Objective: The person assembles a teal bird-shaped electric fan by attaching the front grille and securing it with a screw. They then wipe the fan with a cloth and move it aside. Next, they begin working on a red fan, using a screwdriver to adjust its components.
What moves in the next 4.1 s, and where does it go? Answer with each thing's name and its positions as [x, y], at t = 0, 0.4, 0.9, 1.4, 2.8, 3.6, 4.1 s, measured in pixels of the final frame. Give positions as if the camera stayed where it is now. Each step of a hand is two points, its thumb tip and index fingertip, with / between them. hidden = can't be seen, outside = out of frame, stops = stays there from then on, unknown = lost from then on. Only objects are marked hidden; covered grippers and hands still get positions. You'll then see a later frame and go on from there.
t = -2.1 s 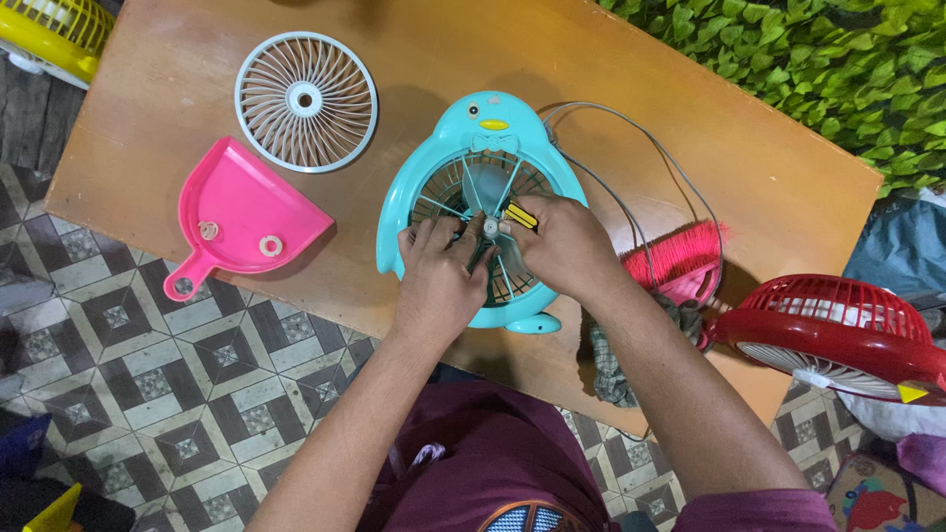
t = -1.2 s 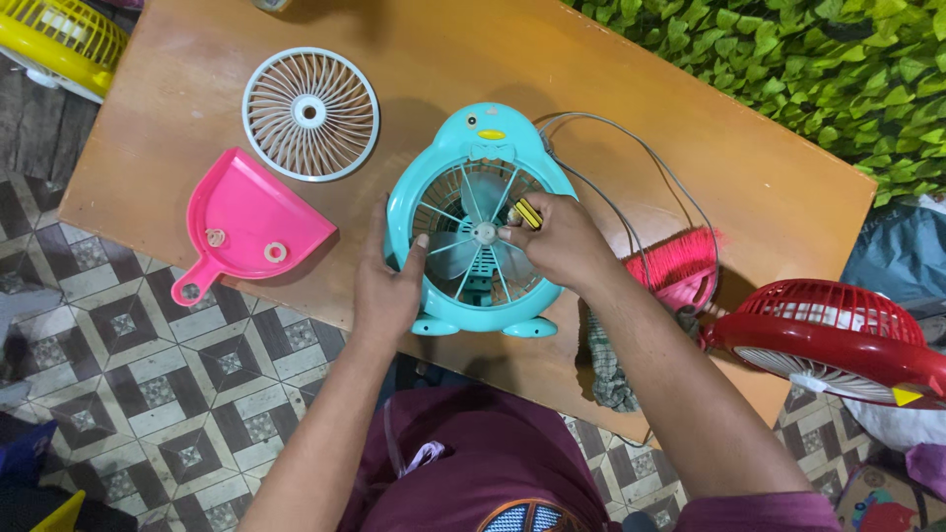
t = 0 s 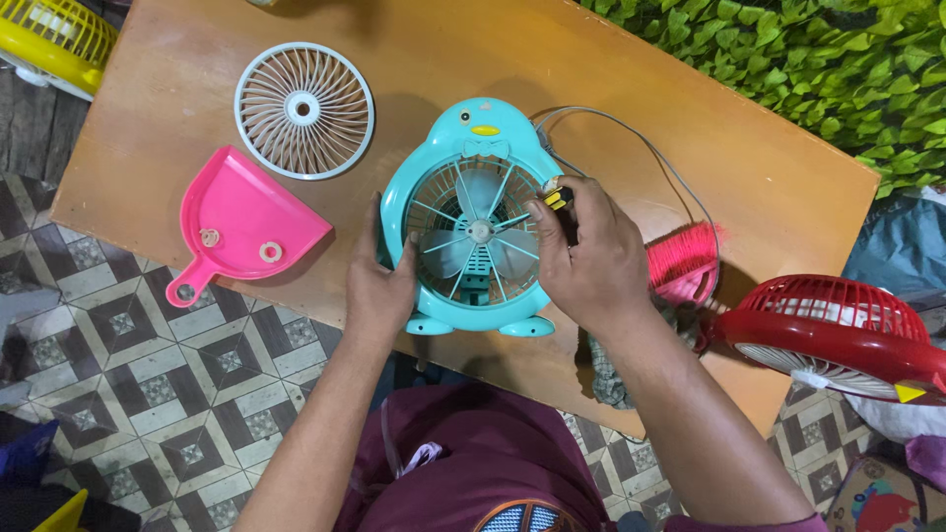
yellow and black screwdriver: [556, 199] [543, 195] hidden hidden hidden [614, 320] [585, 301]
left hand: [414, 240]/[373, 194] [415, 238]/[376, 193] [414, 240]/[374, 195] [414, 242]/[375, 201] [415, 235]/[372, 190] [262, 276]/[247, 260] [226, 240]/[208, 234]
right hand: [532, 208]/[555, 187] [522, 205]/[541, 190] [485, 231]/[523, 236] [496, 230]/[511, 214] [515, 225]/[547, 232] [607, 319]/[622, 314] [589, 317]/[610, 318]

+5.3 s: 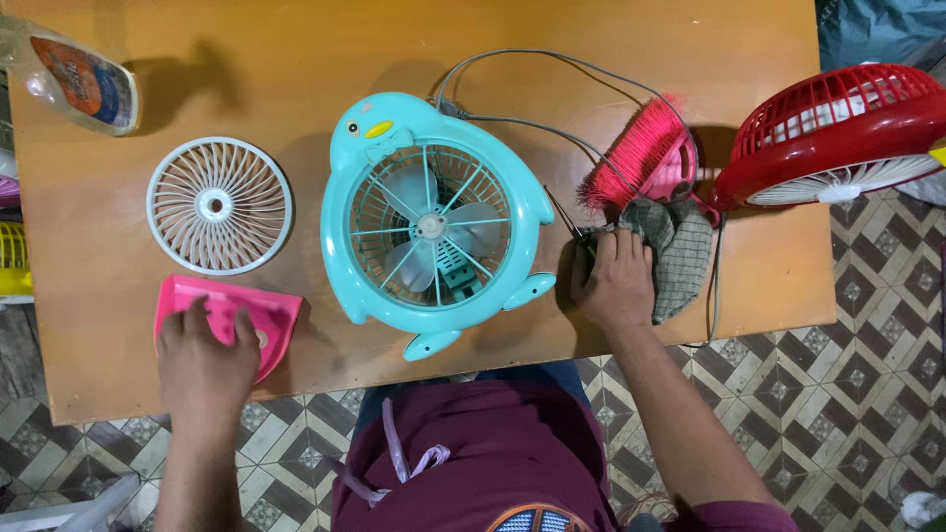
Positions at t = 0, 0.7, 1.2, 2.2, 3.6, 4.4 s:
white round fan grille: [216, 205] [209, 199] [240, 205] [463, 262] [473, 305] [478, 292]
gray-green checked cloth: [673, 254] [673, 254] [665, 244] [628, 241] [435, 196] [408, 275]
left hand: [248, 315]/[207, 293] [256, 245]/[208, 192] [226, 307]/[229, 236] [389, 272]/[406, 252] [382, 286]/[443, 295] [384, 279]/[426, 295]
right hand: [582, 252]/[600, 242] [582, 253]/[602, 244] [652, 240]/[664, 231] [635, 279]/[672, 241] [482, 290]/[486, 223] [451, 310]/[454, 277]

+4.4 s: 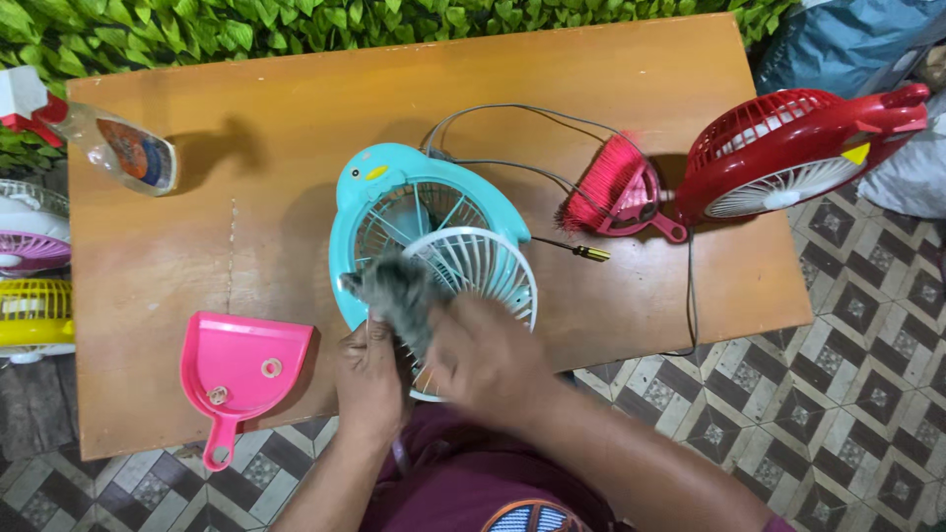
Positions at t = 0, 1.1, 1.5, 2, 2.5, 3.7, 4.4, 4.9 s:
white round fan grille: [463, 307] [426, 306] [432, 322] [408, 342] [324, 397] [351, 408] [427, 334] [458, 264]
gray-green checked cloth: [399, 294] [453, 268] [395, 235] [587, 182] [327, 297] [334, 332] [369, 287] [418, 296]
left hand: [378, 298]/[417, 313] [346, 326]/[390, 319] [325, 330]/[389, 324] [315, 320]/[350, 306] [324, 371]/[360, 339] [259, 426]/[324, 373] [335, 319]/[395, 302] [366, 251]/[427, 241]
right hand: [436, 317]/[437, 288] [464, 309]/[469, 280] [419, 288]/[419, 242] [601, 201]/[586, 190] [362, 363]/[350, 311] [349, 363]/[343, 328] [371, 315]/[366, 278] [447, 327]/[441, 288]

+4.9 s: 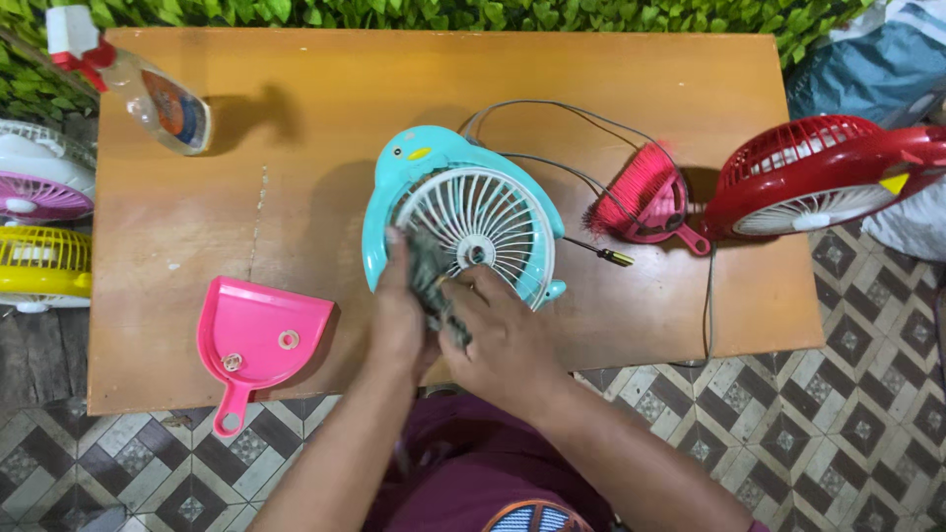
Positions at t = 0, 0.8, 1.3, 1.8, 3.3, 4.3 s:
white round fan grille: [475, 253] [457, 260] [501, 287] [477, 259] [433, 252] [488, 201]
gray-green checked cloth: [432, 281] [507, 228] [493, 240] [457, 224] [414, 263] [650, 283]
left hand: [385, 231]/[444, 227] [375, 259]/[417, 243] [435, 263]/[466, 284] [395, 244]/[441, 244] [334, 236]/[385, 249] [383, 267]/[411, 276]
right hand: [460, 313]/[457, 274] [506, 249]/[516, 219] [483, 270]/[487, 244] [460, 229]/[465, 207] [444, 316]/[437, 292] [529, 206]/[530, 191]

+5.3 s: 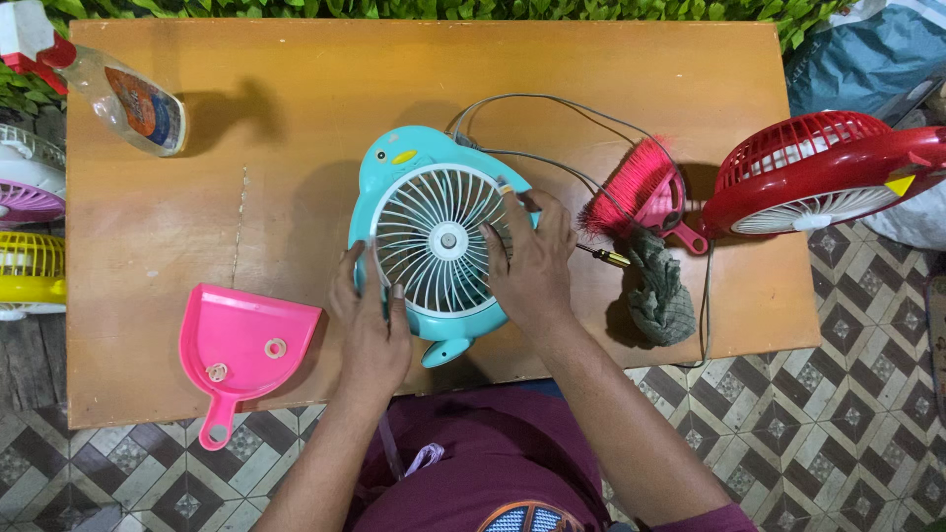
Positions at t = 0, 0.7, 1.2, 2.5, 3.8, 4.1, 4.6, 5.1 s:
white plastic ring washer: [275, 349] [275, 349] [275, 349] [275, 349] [275, 339] [430, 289] [438, 241] [441, 244]
left hand: [399, 289]/[369, 239] [444, 269]/[388, 215] [400, 262]/[375, 219] [421, 249]/[364, 210] [279, 346]/[264, 333] [421, 304]/[427, 292] [420, 272]/[403, 233] [430, 280]/[417, 238]
right hand: [485, 235]/[503, 196] [460, 265]/[502, 202] [485, 260]/[503, 208] [466, 247]/[497, 201] [518, 275]/[531, 244] [475, 291]/[478, 260] [451, 240]/[449, 228] [449, 246]/[450, 230]

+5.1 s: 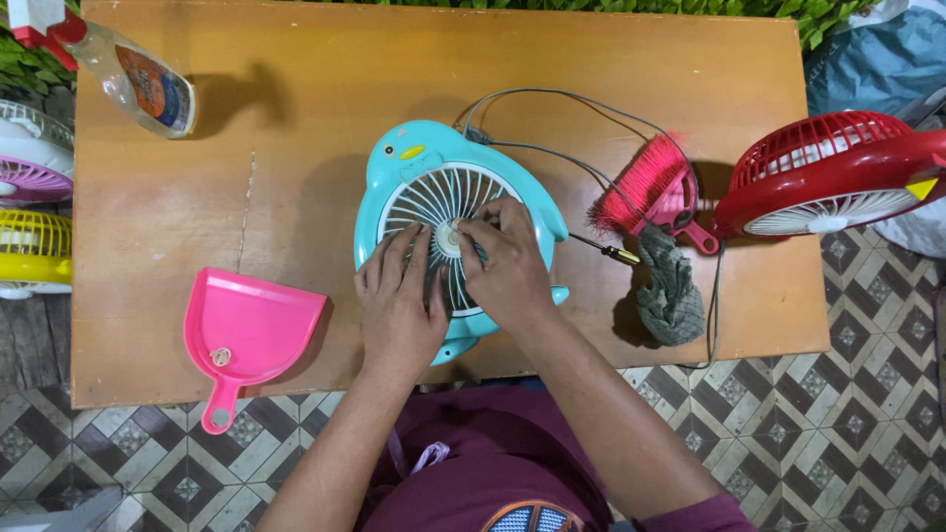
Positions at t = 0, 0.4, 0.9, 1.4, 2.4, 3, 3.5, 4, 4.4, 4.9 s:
small whitish screw cap: [220, 356] [220, 356] [220, 356] [220, 356] [225, 353] [378, 294] [443, 211] [462, 195] [464, 200] [469, 199]
left hand: [438, 273]/[426, 230] [441, 277]/[427, 230] [440, 275]/[426, 228] [402, 288]/[386, 250] [230, 359]/[218, 350] [366, 302]/[373, 285] [435, 236]/[434, 214] [452, 230]/[447, 210] [456, 237]/[452, 206] [459, 229]/[457, 210]
right hand: [459, 239]/[460, 223] [451, 256]/[464, 231] [444, 247]/[464, 220] [453, 249]/[469, 224] [610, 269]/[631, 253] [606, 272]/[627, 254] [606, 276]/[624, 246] [594, 276]/[608, 240] [606, 277]/[620, 234] [609, 270]/[620, 233]

